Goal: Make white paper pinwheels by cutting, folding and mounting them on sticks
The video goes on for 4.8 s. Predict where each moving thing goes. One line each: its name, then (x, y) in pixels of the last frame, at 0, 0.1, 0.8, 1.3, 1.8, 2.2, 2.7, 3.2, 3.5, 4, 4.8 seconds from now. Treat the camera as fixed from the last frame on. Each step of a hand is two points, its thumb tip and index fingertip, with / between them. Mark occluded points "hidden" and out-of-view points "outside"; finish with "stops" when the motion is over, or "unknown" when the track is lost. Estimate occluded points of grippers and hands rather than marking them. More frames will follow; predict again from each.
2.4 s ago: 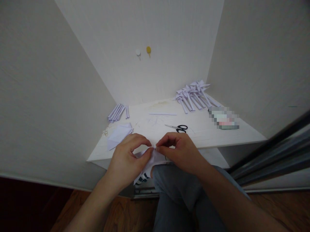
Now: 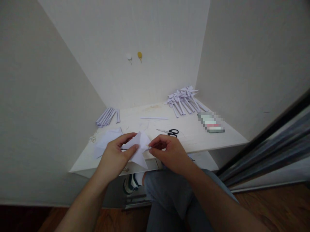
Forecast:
white paper pinwheel: (139, 149) (138, 149) (141, 150) (139, 154) (139, 158) (140, 160) (141, 163) stops
left hand: (139, 144)/(136, 135) (138, 144)/(136, 136) (133, 146)/(138, 144) (139, 150)/(142, 153) (138, 153)/(141, 156) (136, 152)/(138, 154) (137, 157)/(142, 156) (138, 155)/(142, 156) (137, 157)/(144, 155) (137, 155)/(141, 156) (138, 157)/(143, 157)
right hand: (149, 151)/(148, 149) (149, 152)/(147, 151) (150, 149)/(148, 148) (146, 151)/(143, 149) (143, 155)/(142, 153) (144, 155)/(143, 154) (144, 158)/(143, 157) (144, 159)/(146, 157) (144, 159)/(146, 156) (145, 156)/(143, 157) (144, 158)/(143, 156)

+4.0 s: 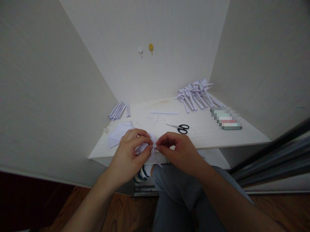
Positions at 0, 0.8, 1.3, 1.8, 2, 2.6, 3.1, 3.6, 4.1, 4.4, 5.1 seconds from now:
white paper pinwheel: (154, 152) (153, 153) (150, 154) (150, 144) (150, 144) (152, 151) (152, 153) (152, 155) (150, 160) stops
left hand: (150, 145)/(154, 146) (152, 148)/(156, 148) (150, 150)/(156, 148) (145, 143)/(140, 139) (142, 143)/(145, 143) (150, 146)/(154, 147) (149, 145)/(154, 150) (150, 147)/(153, 151) (149, 151)/(146, 153) (149, 149)/(149, 153) (144, 149)/(149, 152)
right hand: (158, 147)/(156, 147) (157, 149)/(156, 147) (158, 149)/(151, 147) (159, 143)/(157, 141) (159, 143)/(157, 141) (157, 146)/(154, 145) (156, 147)/(154, 146) (156, 149)/(155, 147) (155, 154)/(154, 152) (155, 154)/(153, 153) (157, 151)/(154, 149)

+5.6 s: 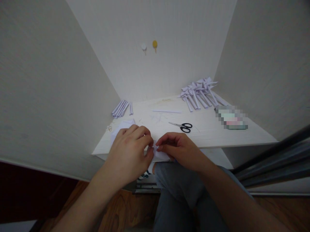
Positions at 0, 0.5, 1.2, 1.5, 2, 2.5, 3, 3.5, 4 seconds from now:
white paper pinwheel: (157, 155) (159, 155) (157, 136) (158, 134) (158, 134) (157, 135) (158, 136) (159, 139) (158, 136)
left hand: (150, 147)/(151, 148) (153, 145)/(154, 145) (154, 138)/(154, 131) (158, 139)/(153, 129) (159, 136)/(162, 130) (156, 135)/(154, 128) (161, 141)/(158, 129) (162, 147)/(160, 131) (160, 141)/(154, 135)
right hand: (158, 149)/(157, 148) (158, 147)/(157, 145) (160, 139)/(167, 137) (162, 135)/(169, 134) (161, 134)/(168, 135) (161, 139)/(163, 138) (164, 142)/(163, 141) (165, 143)/(162, 144) (164, 139)/(162, 138)

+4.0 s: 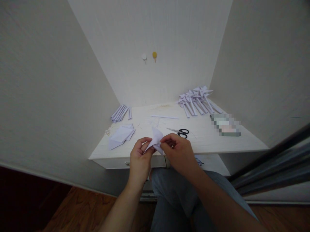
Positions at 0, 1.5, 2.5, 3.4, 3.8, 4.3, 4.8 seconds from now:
white paper pinwheel: (156, 141) (160, 140) (160, 146) (159, 148) stops
left hand: (158, 145)/(153, 140) (160, 149)/(159, 142) (162, 146)/(162, 143) (159, 150)/(157, 140) (162, 152)/(156, 140) (158, 149)/(155, 146) (152, 147)/(155, 146)
right hand: (162, 144)/(160, 143) (167, 142)/(164, 142) (166, 144)/(164, 148) (164, 144)/(164, 148) (165, 145)/(162, 147) (164, 147)/(161, 147) (161, 146)/(162, 143)

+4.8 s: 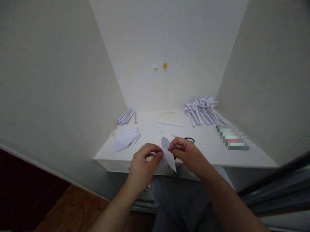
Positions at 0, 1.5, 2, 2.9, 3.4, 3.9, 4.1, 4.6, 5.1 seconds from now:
white paper pinwheel: (167, 153) (161, 156) (162, 160) (159, 152) (162, 152) (159, 154) (160, 155) (160, 159) (162, 162)
left hand: (161, 153)/(164, 152) (161, 155)/(163, 154) (164, 161)/(164, 162) (160, 152)/(161, 154) (159, 156)/(164, 157) (161, 156)/(162, 157) (163, 159)/(164, 156) (164, 164)/(165, 160) (163, 166)/(167, 161)
right hand: (170, 153)/(171, 150) (165, 150)/(165, 150) (164, 159)/(163, 159) (163, 153)/(163, 153) (166, 153)/(166, 156) (168, 148)/(169, 147) (163, 153)/(166, 157) (165, 153)/(164, 157) (165, 160)/(170, 161)

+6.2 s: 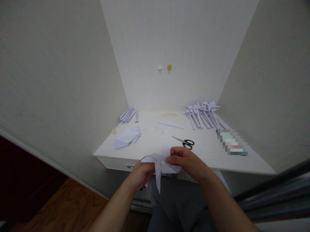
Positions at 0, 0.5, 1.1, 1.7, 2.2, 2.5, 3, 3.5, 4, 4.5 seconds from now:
white paper pinwheel: (162, 162) (162, 166) (164, 170) (160, 162) (162, 167) (163, 168) (160, 164) (160, 163) (160, 157) (162, 153)
left hand: (162, 166)/(165, 159) (160, 164)/(162, 166) (162, 166)/(166, 166) (160, 162)/(163, 164) (163, 171)/(167, 163) (164, 169)/(168, 164) (161, 163)/(162, 168) (162, 161)/(165, 167) (159, 155)/(160, 164) (161, 150)/(160, 160)
right hand: (165, 160)/(169, 161) (167, 159)/(166, 159) (166, 163)/(171, 164) (165, 166)/(166, 167) (164, 163)/(170, 165) (164, 160)/(171, 162) (163, 162)/(165, 166) (163, 165)/(166, 166) (165, 153)/(165, 152) (164, 152)/(163, 155)

